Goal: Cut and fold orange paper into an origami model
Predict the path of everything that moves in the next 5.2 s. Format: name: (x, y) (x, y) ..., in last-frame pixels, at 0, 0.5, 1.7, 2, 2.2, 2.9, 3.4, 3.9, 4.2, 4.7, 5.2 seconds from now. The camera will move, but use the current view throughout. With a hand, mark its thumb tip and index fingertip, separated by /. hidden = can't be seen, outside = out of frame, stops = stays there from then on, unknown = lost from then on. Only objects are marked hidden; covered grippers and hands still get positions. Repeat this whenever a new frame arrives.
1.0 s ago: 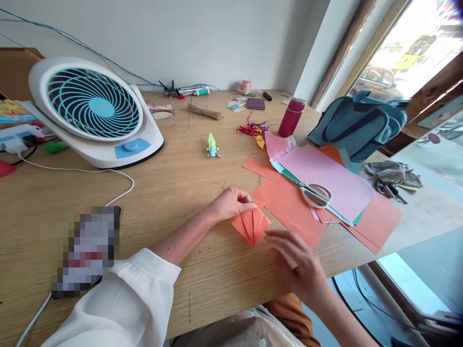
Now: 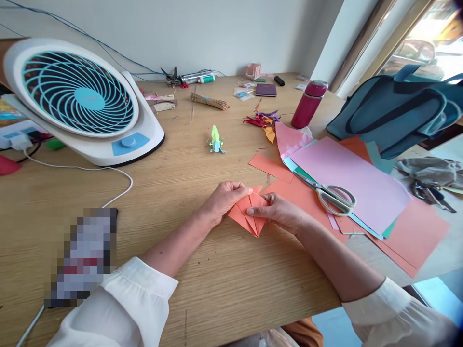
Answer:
folded orange origami paper: (250, 214) (247, 204) (245, 202) (246, 214) (247, 219) (251, 213) (251, 209) (249, 208) (248, 210) stops
left hand: (256, 189)/(239, 198) (249, 183)/(236, 192) (250, 179)/(236, 190) (255, 193)/(242, 198) (256, 194)/(243, 201) (257, 199)/(246, 203) (256, 193)/(248, 198) (252, 191)/(251, 196) stops
right hand: (246, 215)/(244, 211) (247, 218)/(246, 216) (244, 224)/(247, 223) (253, 199)/(256, 208) (251, 202)/(250, 204) (256, 192)/(258, 198) (257, 191)/(258, 195) (253, 195)/(262, 201) (253, 196)/(261, 203) (253, 195)/(260, 202) (251, 197)/(256, 203)

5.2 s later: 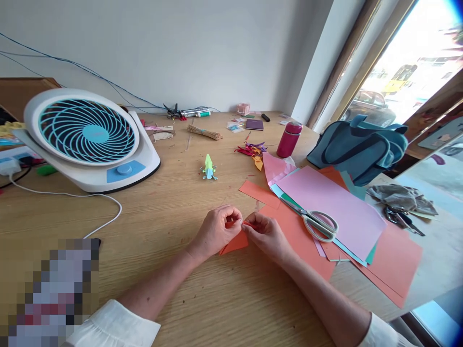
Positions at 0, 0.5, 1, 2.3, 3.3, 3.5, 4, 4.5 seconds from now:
folded orange origami paper: (235, 240) (235, 240) (237, 239) (238, 231) (254, 284) (254, 286) (250, 287) (248, 285)
left hand: (239, 220)/(240, 226) (242, 220)/(240, 226) (245, 221)/(239, 228) (236, 215)/(232, 221) (245, 292)/(247, 295) (248, 301)/(248, 302) (238, 304)/(241, 306) (230, 302)/(237, 308)
right hand: (241, 225)/(246, 231) (240, 225)/(249, 231) (245, 220)/(248, 227) (249, 214)/(254, 222) (280, 289)/(273, 288) (273, 318)/(261, 313) (264, 317)/(257, 317) (260, 307)/(260, 315)

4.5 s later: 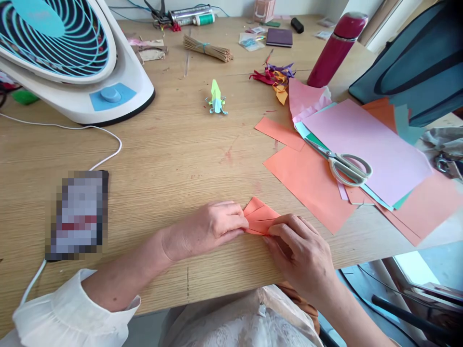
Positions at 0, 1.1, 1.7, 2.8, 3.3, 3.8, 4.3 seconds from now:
left hand: (242, 230)/(248, 234) (241, 221)/(238, 228) (239, 220)/(237, 224) (249, 222)/(242, 224) (249, 221)/(239, 223) (239, 229)/(248, 231) (226, 235)/(241, 226)
right hand: (271, 235)/(270, 241) (272, 227)/(273, 238) (271, 225)/(274, 234) (280, 240)/(264, 229) (277, 247)/(262, 231) stops

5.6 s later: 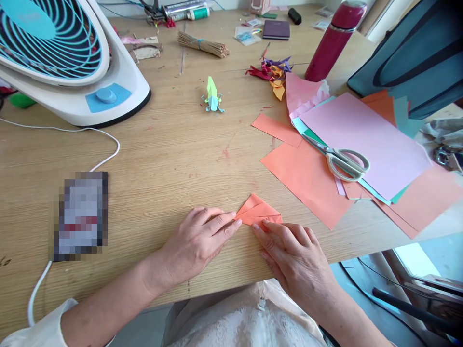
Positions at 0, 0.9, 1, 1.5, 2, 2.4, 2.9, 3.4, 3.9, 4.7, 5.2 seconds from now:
folded orange origami paper: (257, 211) (270, 224) (272, 219) (263, 167) (244, 153) (245, 154) (245, 154) (245, 156) (246, 156) (238, 147) (237, 144)
left hand: (224, 234)/(242, 223) (259, 223)/(259, 219) (264, 217)/(265, 213) (285, 168)/(276, 162) (259, 145)/(252, 153) (254, 150)/(252, 158) (259, 147)/(253, 156) (258, 151)/(254, 158) (256, 153)/(254, 159) (251, 136)/(246, 145) (257, 148)/(249, 159)
right hand: (268, 247)/(256, 229) (296, 248)/(282, 230) (308, 238)/(296, 223) (278, 163)/(278, 177) (256, 149)/(255, 161) (255, 155)/(255, 165) (255, 157)/(255, 167) (256, 154)/(257, 165) (257, 155)/(258, 165) (253, 159)/(256, 168) (253, 160)/(254, 169)

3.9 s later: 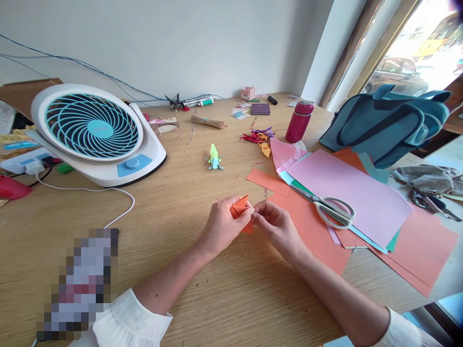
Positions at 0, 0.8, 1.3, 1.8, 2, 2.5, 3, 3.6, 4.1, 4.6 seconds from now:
folded orange origami paper: (242, 212) (235, 205) (234, 202) (238, 205) (238, 206) (234, 201) (234, 199) (242, 196) (242, 195) (249, 198)
left hand: (250, 209)/(249, 214) (245, 197)/(241, 203) (251, 206)/(245, 214) (253, 212)/(239, 221) (254, 213)/(241, 222) (251, 210)/(245, 215) (248, 205)/(244, 210) (237, 190)/(228, 183) (236, 191)/(235, 194) (236, 198)/(245, 200)
right hand: (251, 212)/(253, 219) (247, 215)/(252, 222) (248, 215)/(251, 222) (248, 215)/(252, 222) (250, 215)/(254, 222) (250, 215)/(253, 222) (250, 212)/(254, 222) (260, 204)/(265, 216) (266, 210)/(257, 208) (270, 208)/(265, 208)

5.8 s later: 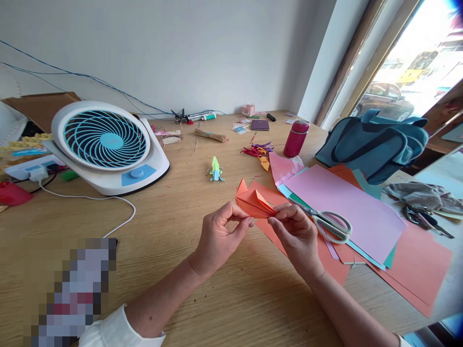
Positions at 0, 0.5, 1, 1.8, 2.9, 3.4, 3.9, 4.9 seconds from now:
folded orange origami paper: (254, 202) (255, 202) (258, 205) (258, 208) (251, 211) (246, 211) (246, 212) (266, 301)
left hand: (251, 218)/(247, 224) (250, 215)/(245, 224) (251, 217)/(245, 222) (258, 222)/(251, 227) (259, 223)/(258, 219) (259, 223)/(258, 218) (252, 222)/(250, 201) (272, 292)/(277, 300)
right hand: (271, 218)/(277, 223) (270, 215)/(275, 209) (263, 220)/(268, 211) (262, 219)/(267, 212) (260, 221)/(264, 229) (264, 217)/(259, 226) (264, 217)/(266, 226) (301, 308)/(289, 305)

